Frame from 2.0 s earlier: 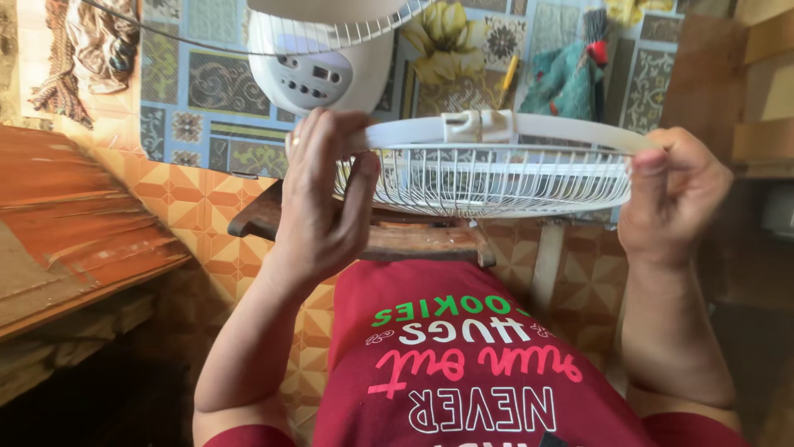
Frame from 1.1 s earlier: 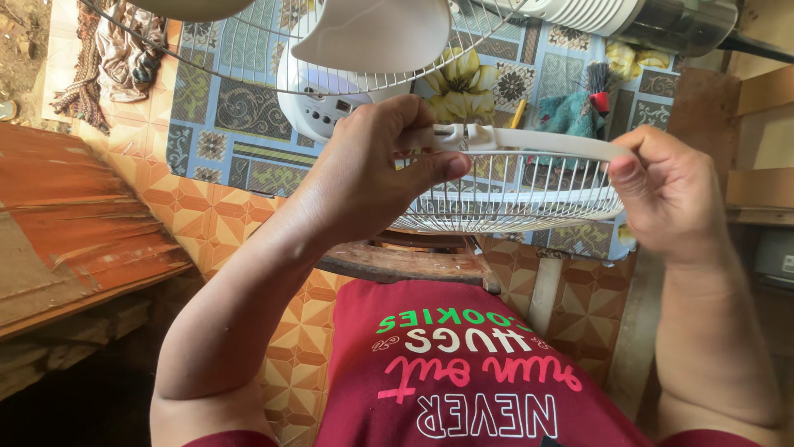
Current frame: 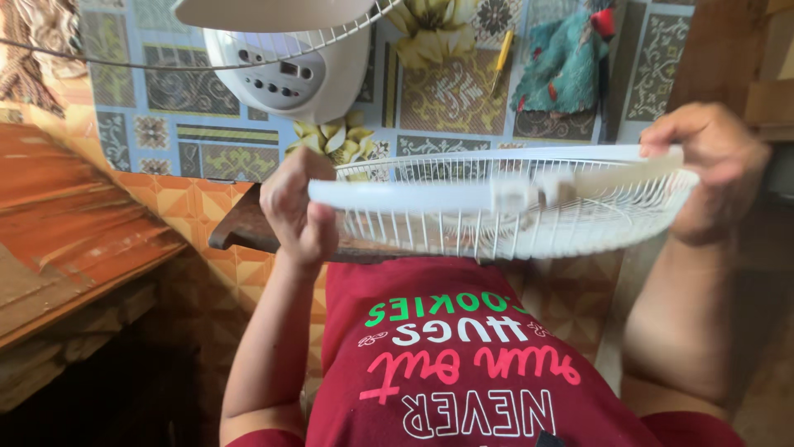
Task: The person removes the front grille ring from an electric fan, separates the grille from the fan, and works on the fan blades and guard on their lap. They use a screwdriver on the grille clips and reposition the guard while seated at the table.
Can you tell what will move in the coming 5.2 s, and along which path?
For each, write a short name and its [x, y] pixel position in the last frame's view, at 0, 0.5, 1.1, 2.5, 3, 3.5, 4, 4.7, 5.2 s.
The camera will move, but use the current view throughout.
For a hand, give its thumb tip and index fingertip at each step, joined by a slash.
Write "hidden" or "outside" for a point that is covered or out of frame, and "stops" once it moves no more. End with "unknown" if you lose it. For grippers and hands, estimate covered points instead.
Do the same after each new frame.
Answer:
white round wire fan grille with rim ring: [499, 205] [490, 259] [493, 260] [473, 232] [469, 207] [465, 202] [468, 182] [486, 172] [512, 167]
left hand: [328, 204]/[325, 185] [359, 341]/[342, 274] [358, 356]/[342, 280] [287, 251]/[297, 236] [266, 211]/[294, 212] [260, 211]/[268, 215] [278, 168]/[302, 189] [308, 176]/[315, 194] [375, 195]/[369, 160]
right hand: [730, 185]/[656, 142] [729, 252]/[652, 231] [751, 246]/[678, 229] [717, 203]/[663, 195] [695, 182]/[653, 167] [676, 174]/[660, 144] [664, 159]/[645, 144] [673, 135]/[669, 109] [690, 94]/[684, 84]

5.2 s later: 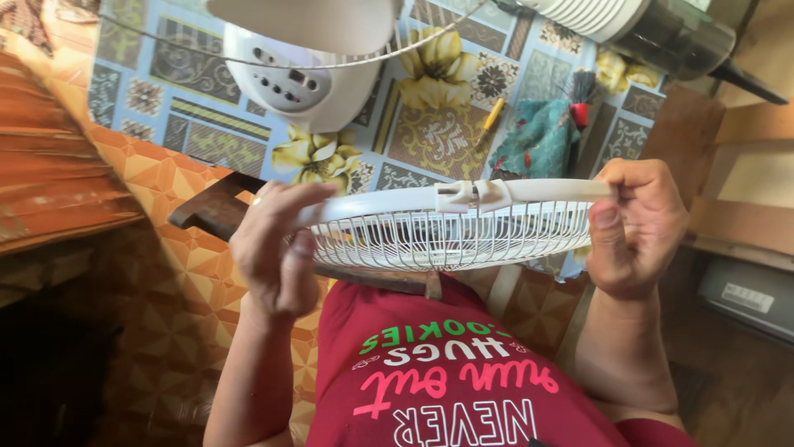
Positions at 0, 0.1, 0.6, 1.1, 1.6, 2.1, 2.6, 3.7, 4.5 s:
white round wire fan grille with rim ring: [447, 228] [442, 233] [429, 238] [450, 222] [497, 214] [468, 249] [464, 222] [467, 204] [475, 209]
left hand: [313, 226]/[320, 192] [374, 227]/[359, 180] [451, 233]/[418, 196] [330, 202]/[311, 171] [348, 261]/[348, 233] [332, 337]/[339, 290] [324, 209]/[339, 204] [348, 245]/[361, 248] [358, 242]/[368, 248]
right hand: [603, 204]/[605, 193] [593, 207]/[596, 196] [533, 213]/[542, 189] [588, 165]/[590, 149] [687, 151]/[662, 129] [693, 255]/[681, 206] [619, 267]/[621, 220] [600, 258]/[611, 217] [600, 254]/[613, 226]

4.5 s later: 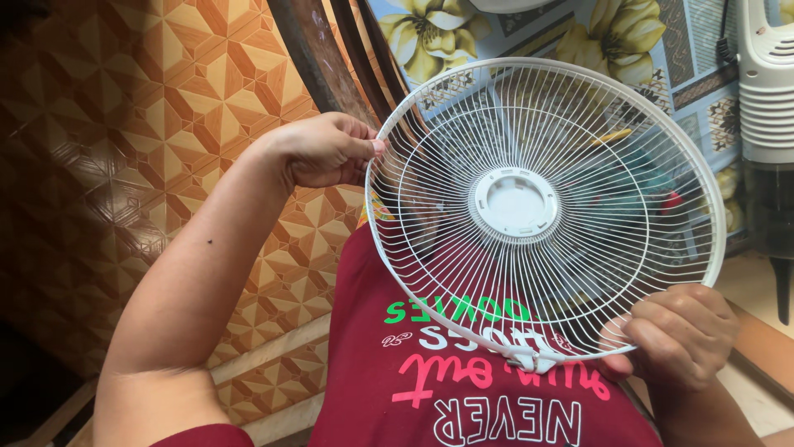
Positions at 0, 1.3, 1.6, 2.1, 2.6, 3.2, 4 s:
white round wire fan grille with rim ring: [526, 207] [501, 169] [503, 171] [503, 173] [506, 174] [505, 183] [504, 181]
left hand: [383, 142]/[387, 155] [463, 45]/[433, 71] [452, 81]/[428, 90] [449, 84]/[437, 96] [455, 86]/[440, 96] [478, 93]/[470, 93] [435, 109]/[439, 90]
right hand: [606, 336]/[633, 321] [524, 13]/[533, 15] [543, 13]/[549, 18] [537, 25]/[545, 18] [527, 33]/[530, 34] [525, 59]/[530, 59] [513, 53]/[515, 43]

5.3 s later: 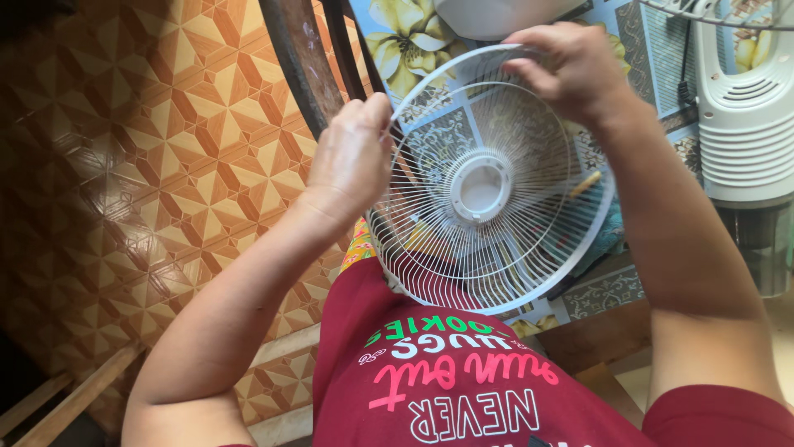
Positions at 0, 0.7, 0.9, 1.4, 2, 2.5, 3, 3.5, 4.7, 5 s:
white round wire fan grille with rim ring: [484, 184] [480, 187] [478, 188] [479, 190] [481, 193] [518, 218] [544, 159] [562, 131] outside outside
left hand: [385, 135]/[380, 127] [376, 104]/[378, 106] [407, 81]/[400, 80] [417, 72]/[417, 68] [439, 60]/[423, 66] [403, 101]/[396, 110] outside/[409, 14] outside/[377, 12] unknown
right hand: [513, 68]/[513, 53] [573, 84]/[572, 73] [571, 84]/[570, 74] [575, 87]/[574, 81] [592, 117]/[604, 90] [739, 167]/[660, 163] [695, 202]/[617, 184] [694, 211]/[680, 179] [732, 188]/[766, 153] [723, 187]/[746, 173]

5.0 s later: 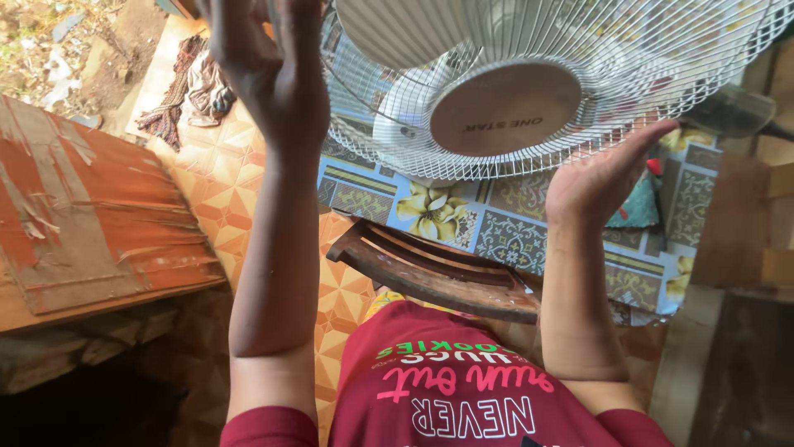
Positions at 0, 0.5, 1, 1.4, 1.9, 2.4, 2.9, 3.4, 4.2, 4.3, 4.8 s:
white round wire fan grille with rim ring: [511, 77] [524, 33] [516, 1] outside outside [511, 5] [511, 21] [514, 41] [505, 74] stops
left hand: outside outside outside outside outside outside [372, 102]/[331, 85] [376, 122]/[379, 112] [405, 134]/[386, 116] [404, 134]/[385, 117] [394, 145]/[376, 134]
right hand: [665, 139]/[662, 114] [649, 98]/[689, 75] [679, 65]/[677, 51] [676, 59]/[674, 46] [678, 58]/[674, 39] [652, 72]/[650, 58] [602, 106]/[608, 65] [568, 134]/[558, 102] [498, 143]/[515, 121] [495, 141]/[513, 123] [492, 146]/[508, 135]

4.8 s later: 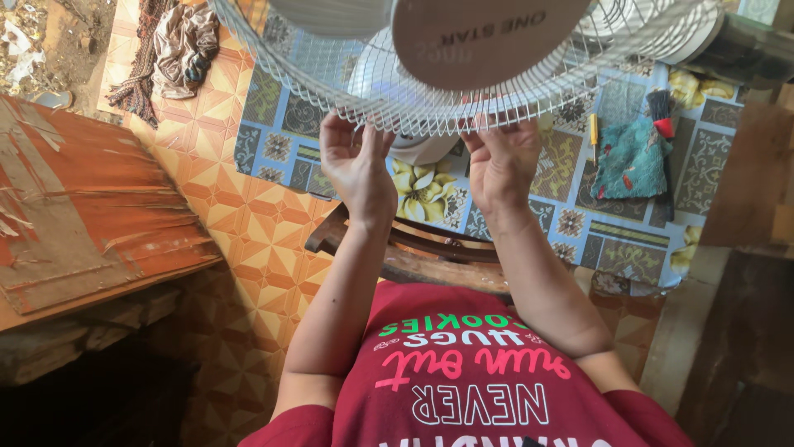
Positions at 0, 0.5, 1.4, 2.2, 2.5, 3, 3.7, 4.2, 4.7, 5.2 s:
white round wire fan grille with rim ring: [489, 31] [505, 45] [504, 18] [661, 183] [546, 236] [544, 172] [501, 193] [514, 194] [545, 177] [555, 166]
small yellow screwdriver: [594, 135] [594, 135] [594, 135] [594, 135] [594, 135] [594, 135] [594, 135] [647, 162] [712, 196] [665, 9]
left hand: [372, 123]/[352, 111] [367, 142]/[357, 123] [380, 140]/[364, 117] [425, 179]/[464, 163] [440, 179]/[454, 125] [450, 196]/[439, 175] [414, 231]/[400, 215] [433, 237]/[438, 229] [497, 196]/[479, 188] [564, 127]/[539, 120]
right hand: [481, 120]/[498, 107] [483, 140]/[500, 121] [639, 87]/[646, 30] [777, 116]/[716, 97] [708, 170]/[645, 150] [655, 180]/[656, 160] [616, 103]/[594, 103] [671, 52]/[669, 48] [682, 194]/[707, 174] [656, 16]/[645, 27]

